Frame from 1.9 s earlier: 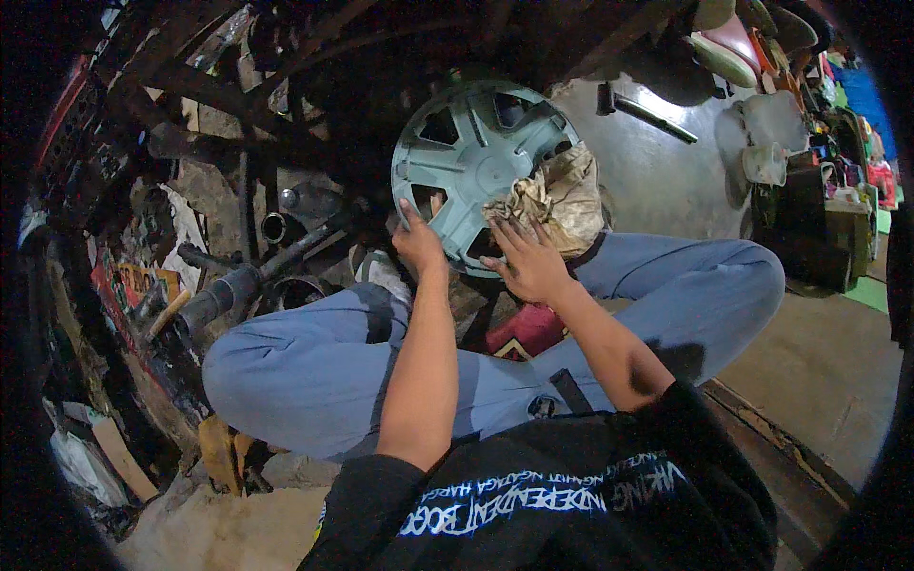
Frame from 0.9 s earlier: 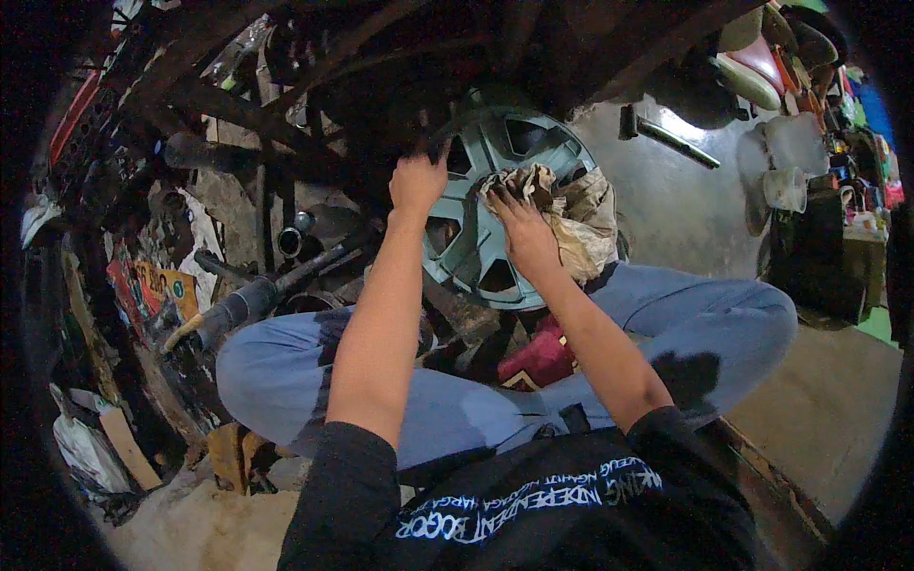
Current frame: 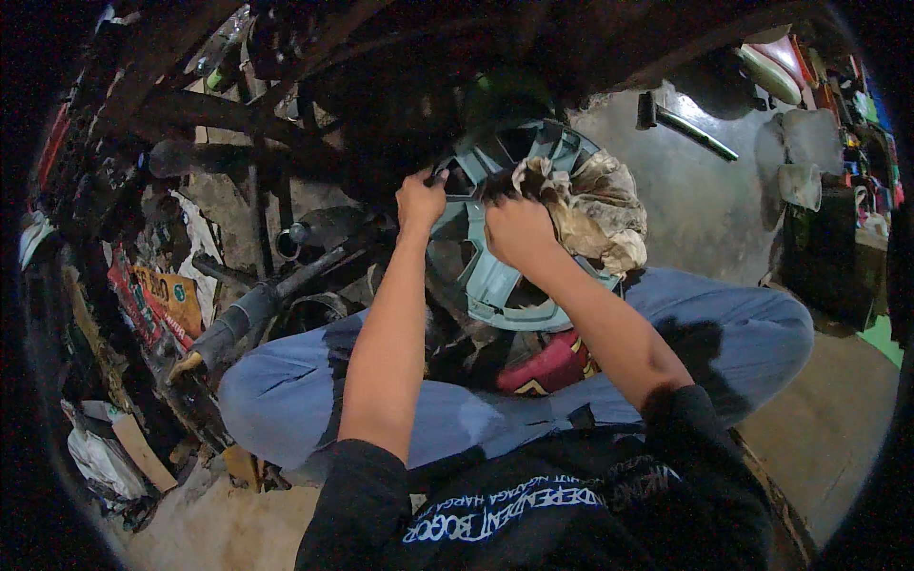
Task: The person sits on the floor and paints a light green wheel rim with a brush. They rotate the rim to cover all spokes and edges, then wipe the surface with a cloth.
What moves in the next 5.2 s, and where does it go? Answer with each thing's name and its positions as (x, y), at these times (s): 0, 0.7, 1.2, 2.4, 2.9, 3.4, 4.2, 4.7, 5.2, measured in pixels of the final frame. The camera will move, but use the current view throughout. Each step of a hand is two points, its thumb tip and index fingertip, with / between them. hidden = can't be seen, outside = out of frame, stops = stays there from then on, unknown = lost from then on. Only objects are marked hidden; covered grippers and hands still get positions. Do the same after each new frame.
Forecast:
light green wheel rim cover: (523, 223) (534, 228) (536, 261) (489, 197) (484, 192) (508, 214) (517, 214) (526, 230) (514, 227)
stained beige cloth: (591, 211) (629, 231) (628, 280) (589, 218) (635, 187) (691, 195) (711, 199) (639, 182) (692, 189)
left hand: (445, 172)/(429, 169) (459, 169)/(440, 153) (482, 206)/(468, 185) (417, 146)/(404, 148) (385, 159)/(375, 165) (398, 181)/(385, 181) (432, 187)/(397, 187) (470, 178)/(426, 143) (517, 249)/(492, 185)
right hand: (499, 232)/(500, 217) (556, 170)/(560, 138) (607, 226)/(627, 219) (604, 186)/(614, 175) (708, 134)/(692, 127) (806, 182)/(794, 162) (805, 178)/(802, 163) (647, 184)/(652, 172) (749, 192)/(760, 176)

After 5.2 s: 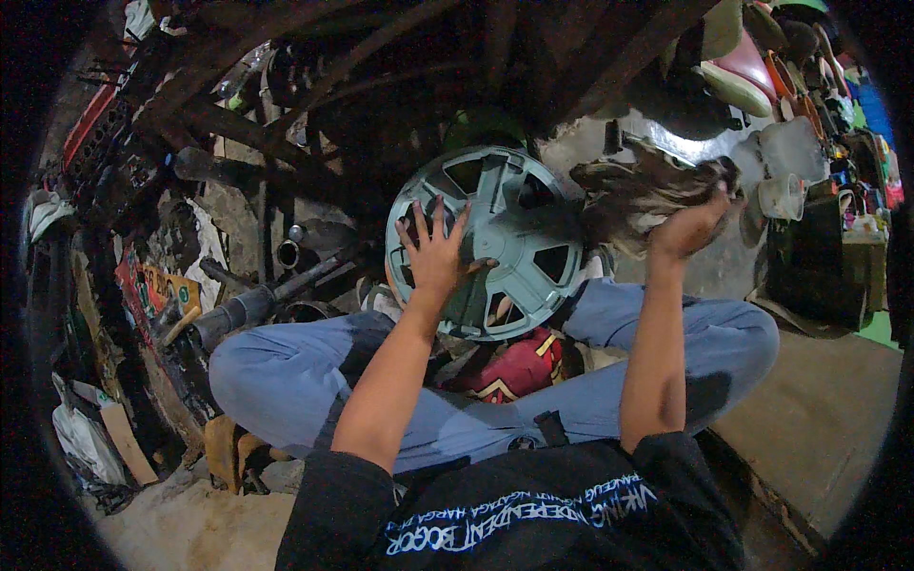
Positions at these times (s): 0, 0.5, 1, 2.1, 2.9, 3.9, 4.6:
stained beige cloth: (646, 196) (575, 210) (576, 213) (567, 213) (586, 206) (574, 204) (567, 207)
left hand: (489, 263)/(466, 204) (493, 282)/(463, 212) (492, 283)/(467, 216) (479, 272)/(462, 214) (498, 262)/(467, 209) (494, 258)/(454, 204) (495, 268)/(447, 204)
right hand: (700, 189)/(711, 174) (501, 190)/(502, 173) (495, 185)/(498, 167) (485, 236)/(486, 213) (516, 199)/(517, 173) (495, 206)/(503, 191) (520, 248)/(510, 222)

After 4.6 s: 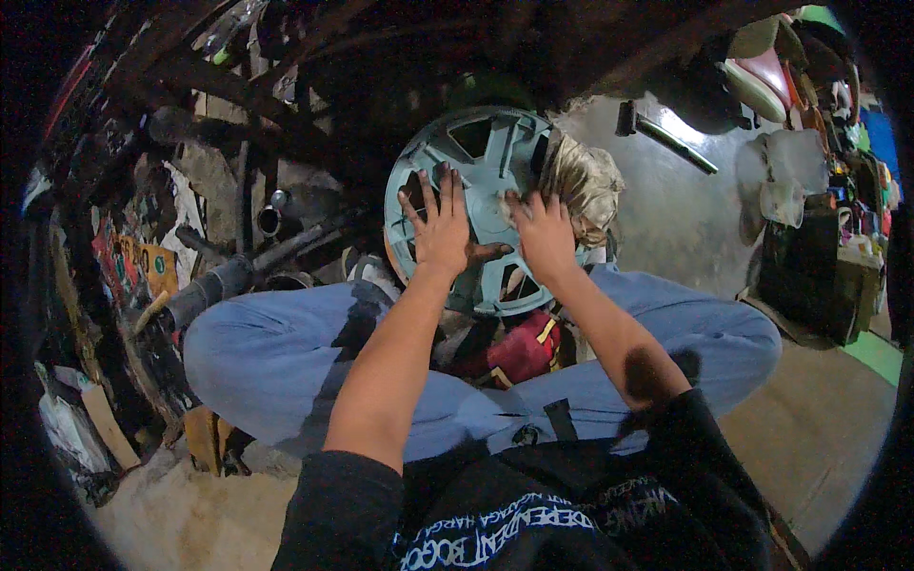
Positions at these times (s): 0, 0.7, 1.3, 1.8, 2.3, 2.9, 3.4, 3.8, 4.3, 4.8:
light green wheel rim cover: (490, 211) (489, 208) (490, 209) (487, 209) (487, 211) (494, 212) (476, 204) (479, 208) (463, 207) (462, 204)
stained beige cloth: (580, 187) (577, 182) (577, 188) (569, 193) (567, 198) (677, 210) (712, 255) (641, 242) (642, 256) (629, 246)
left hand: (496, 244)/(450, 173) (484, 241)/(450, 175) (484, 221)/(452, 174) (486, 209)/(455, 171) (484, 210)/(453, 173) (501, 228)/(477, 172) (483, 218)/(440, 176) (523, 212)/(513, 164) (496, 187)/(470, 149) (510, 205)/(504, 163)
right hand: (525, 225)/(518, 197) (507, 227)/(500, 196) (532, 244)/(521, 216) (507, 284)/(500, 274) (508, 293)/(495, 285) (764, 232)/(776, 220) (762, 253)/(744, 247) (628, 226)/(644, 219) (574, 242)/(598, 207) (555, 231)/(563, 198)

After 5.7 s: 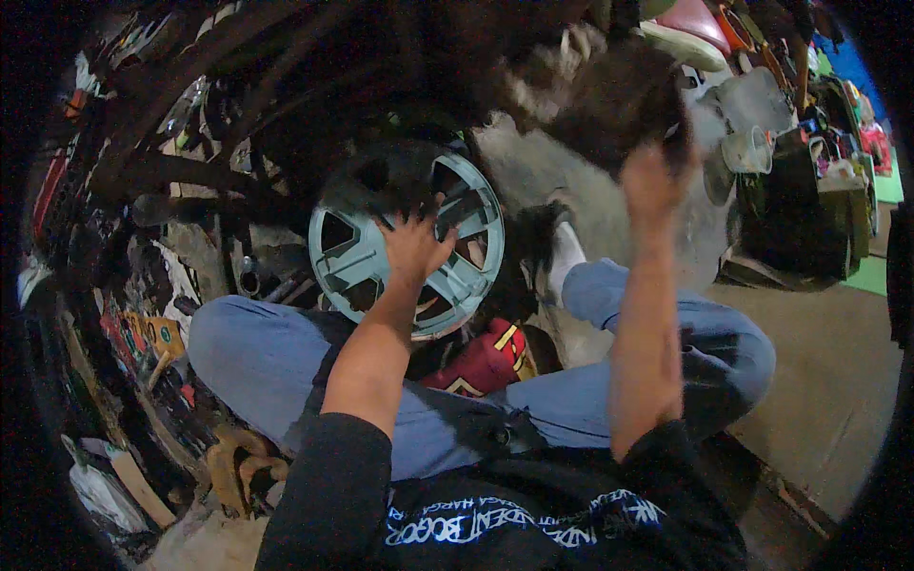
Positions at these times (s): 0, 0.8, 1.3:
stained beige cloth: (600, 94) (517, 172) (523, 167)
left hand: (455, 230)/(438, 194) (455, 227)/(448, 196) (457, 239)/(451, 210)
right hand: (637, 116)/(655, 86) (500, 251)/(500, 216) (496, 220)/(490, 187)

